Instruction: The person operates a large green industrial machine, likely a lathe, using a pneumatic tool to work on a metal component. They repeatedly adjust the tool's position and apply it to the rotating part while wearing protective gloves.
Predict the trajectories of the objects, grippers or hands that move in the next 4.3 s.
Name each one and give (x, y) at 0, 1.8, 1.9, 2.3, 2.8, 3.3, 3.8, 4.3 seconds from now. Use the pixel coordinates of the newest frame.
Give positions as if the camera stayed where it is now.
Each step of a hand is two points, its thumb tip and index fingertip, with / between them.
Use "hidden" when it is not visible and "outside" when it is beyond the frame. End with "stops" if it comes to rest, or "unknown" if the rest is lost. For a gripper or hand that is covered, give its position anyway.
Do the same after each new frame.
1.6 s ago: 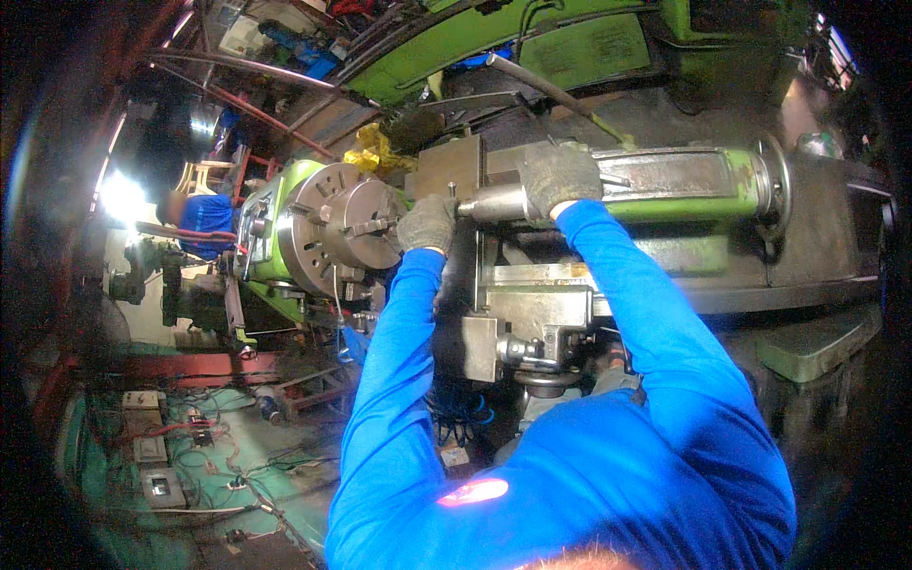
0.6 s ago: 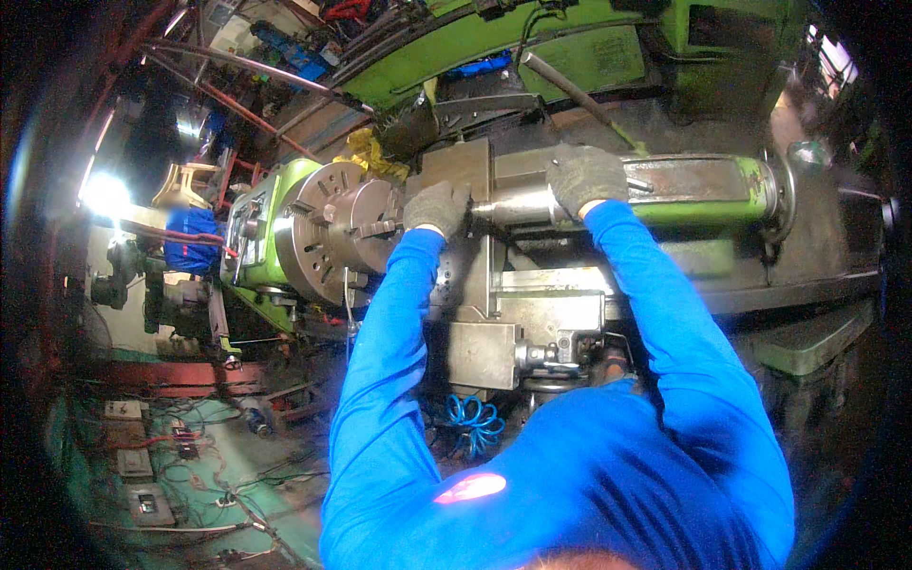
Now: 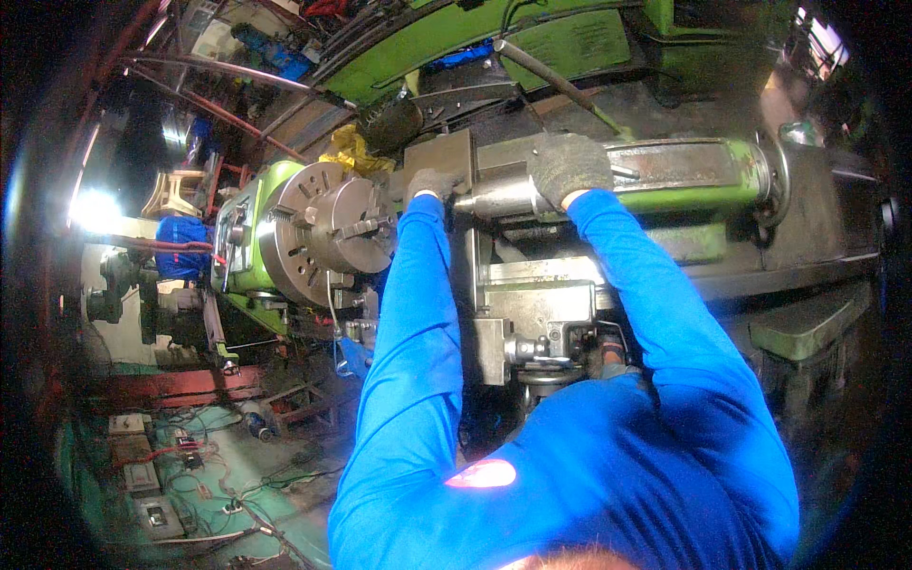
small shiny metal wrench: hidden hidden (474, 233) (473, 238) (472, 244) (470, 250) (474, 241) (493, 255)
left hand: (456, 179)/(447, 177) (440, 220)/(447, 223) (441, 220)/(458, 218) (459, 219)/(452, 228) (442, 222)/(442, 224) (437, 220)/(453, 224) (441, 221)/(453, 224) (471, 246)/(468, 237)

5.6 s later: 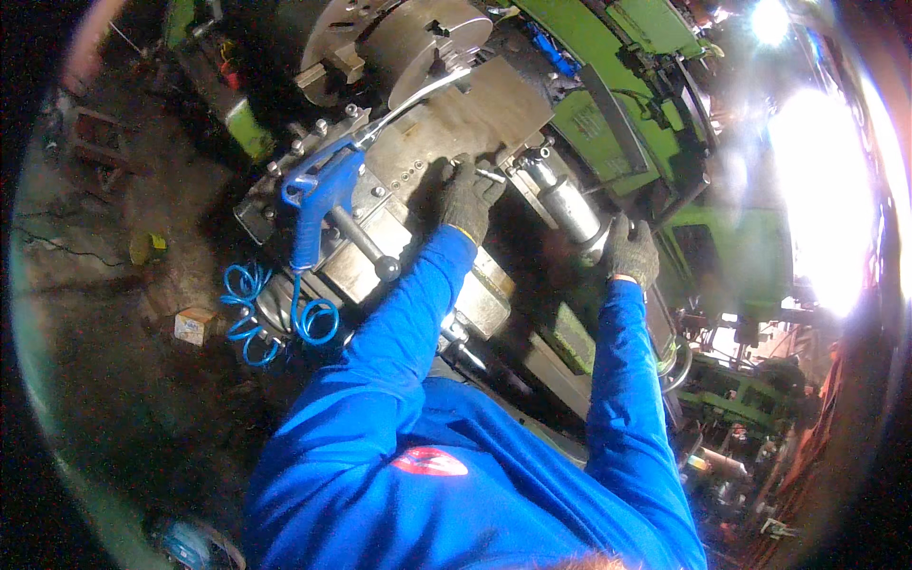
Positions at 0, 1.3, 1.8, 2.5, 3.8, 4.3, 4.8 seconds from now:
small shiny metal wrench: (484, 172) (513, 151) (537, 182) (589, 304) (548, 255) (508, 201) (506, 179)
left hand: (467, 181)/(480, 163) (500, 136)/(503, 136) (526, 165)/(524, 164) (593, 287)/(582, 285) (554, 238)/(541, 234) (515, 186)/(495, 166) (509, 162)/(491, 151)
right hand: (621, 216)/(633, 226) (617, 215)/(637, 228) (618, 217)/(629, 229) (616, 212)/(616, 216) (611, 215)/(617, 218) (619, 219)/(632, 231) (619, 224)/(632, 236)

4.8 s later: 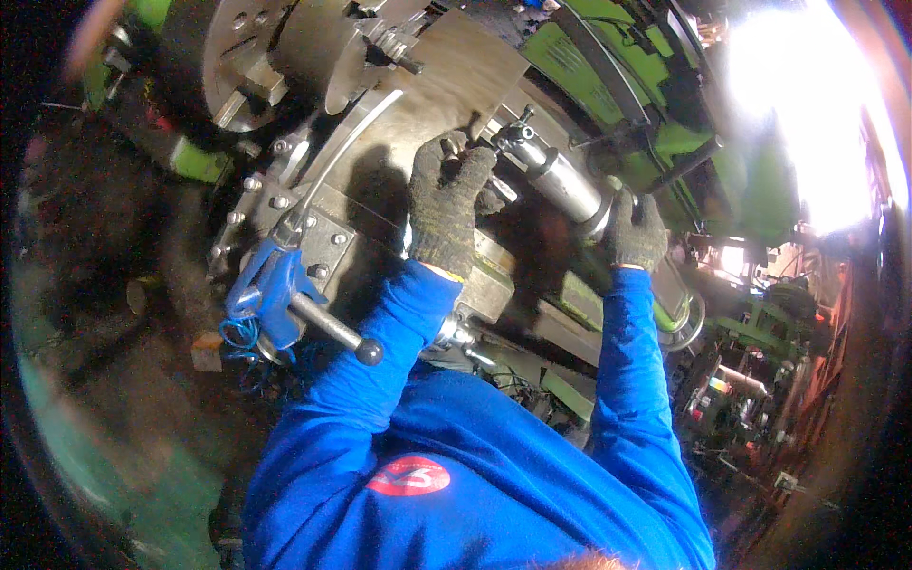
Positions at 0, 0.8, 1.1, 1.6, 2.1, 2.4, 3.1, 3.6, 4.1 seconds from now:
small shiny metal wrench: (487, 174) (534, 266) (528, 306) (538, 316) (543, 303) (532, 301) (515, 298) (510, 278) (500, 237)
left hand: (488, 156)/(465, 139) (547, 252)/(511, 226) (543, 299)/(512, 281) (545, 308)/(520, 302) (549, 301)/(523, 290) (536, 294)/(515, 290) (513, 283)/(503, 281) (514, 274)/(492, 280) (504, 240)/(479, 222)
right hand: (622, 190)/(636, 198) (616, 185)/(625, 187) (616, 185)/(618, 183) (612, 181)/(614, 181) (613, 183)/(613, 181) (614, 182)/(615, 184) (614, 182)/(617, 185) (613, 184)/(618, 184) (614, 186)/(621, 192)

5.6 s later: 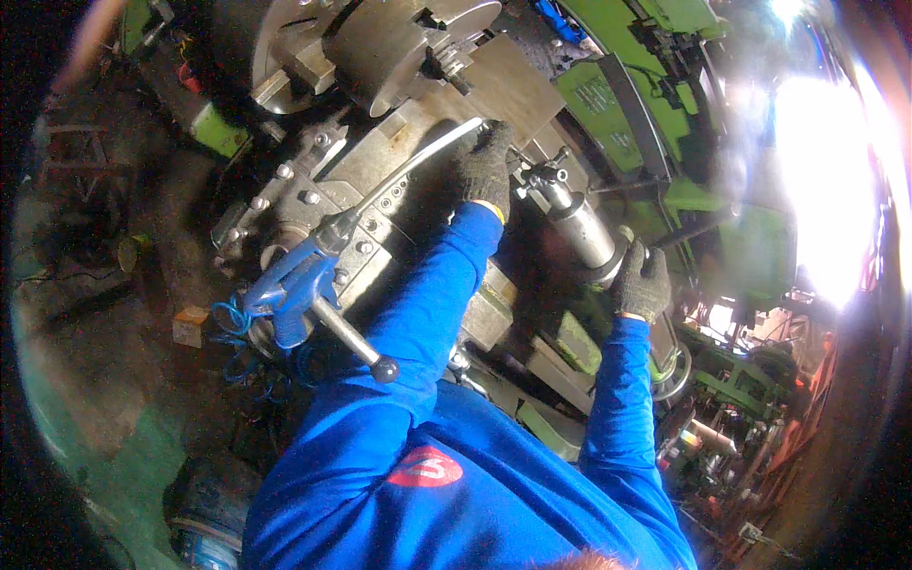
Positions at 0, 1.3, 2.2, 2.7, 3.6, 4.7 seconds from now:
left hand: (507, 126)/(501, 129) (521, 130)/(510, 121) (395, 273)/(396, 252) (398, 270)/(393, 255) (405, 266)/(398, 258) (489, 145)/(468, 131)
right hand: (634, 241)/(647, 246) (637, 239)/(644, 248) (621, 209)/(617, 197) (556, 146)/(559, 132) (543, 150)/(550, 127) (625, 222)/(637, 222)

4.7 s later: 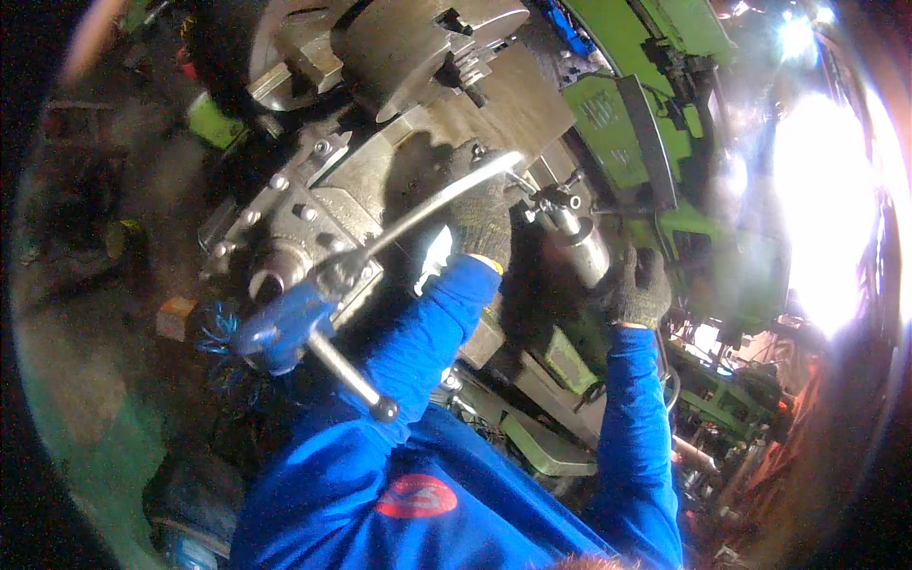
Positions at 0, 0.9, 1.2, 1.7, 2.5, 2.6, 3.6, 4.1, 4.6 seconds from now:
small shiny metal wrench: (510, 174) (533, 172) (532, 173) (532, 172) (518, 177) (522, 188) (577, 404) (571, 439) (556, 440)
left hand: (501, 159)/(478, 142) (535, 152)/(520, 146) (532, 149)/(520, 149) (531, 150)/(519, 149) (508, 154)/(496, 151) (508, 163)/(501, 158) (584, 414)/(577, 374) (573, 440)/(579, 425) (566, 440)/(557, 426)
right hand: (631, 247)/(642, 247) (634, 252)/(642, 255) (631, 252)/(640, 255) (630, 251)/(643, 252) (629, 246)/(640, 251) (632, 244)/(645, 245) (623, 231)/(620, 221) (616, 222)/(620, 215) (619, 222)/(622, 216)

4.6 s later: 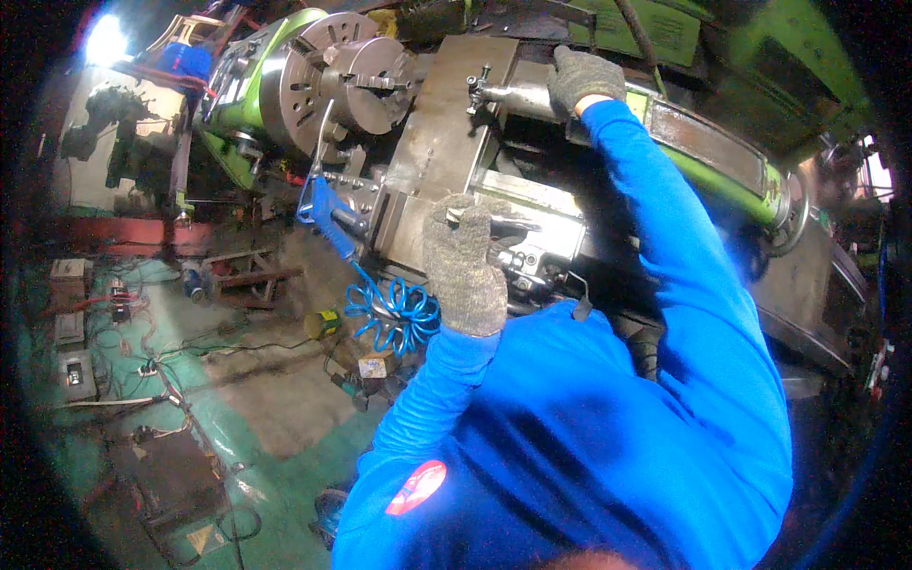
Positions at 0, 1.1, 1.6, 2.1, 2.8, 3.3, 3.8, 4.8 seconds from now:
small shiny metal wrench: (494, 219) (492, 217) (499, 229) (507, 226) (515, 218) (479, 243) (469, 229) (471, 98)
left hand: (506, 216)/(478, 203) (481, 203)/(476, 205) (474, 209)/(483, 207) (484, 203)/(496, 207) (505, 207)/(503, 203) (465, 242)/(452, 228) (475, 231)/(457, 224) (449, 110)/(447, 101)
right hand: (553, 67)/(566, 63) (553, 67)/(569, 63) (554, 67)/(569, 62) (554, 67)/(567, 62) (553, 67)/(566, 63) (545, 56)/(561, 48) (524, 12)/(539, 6) (524, 24)/(535, 30)

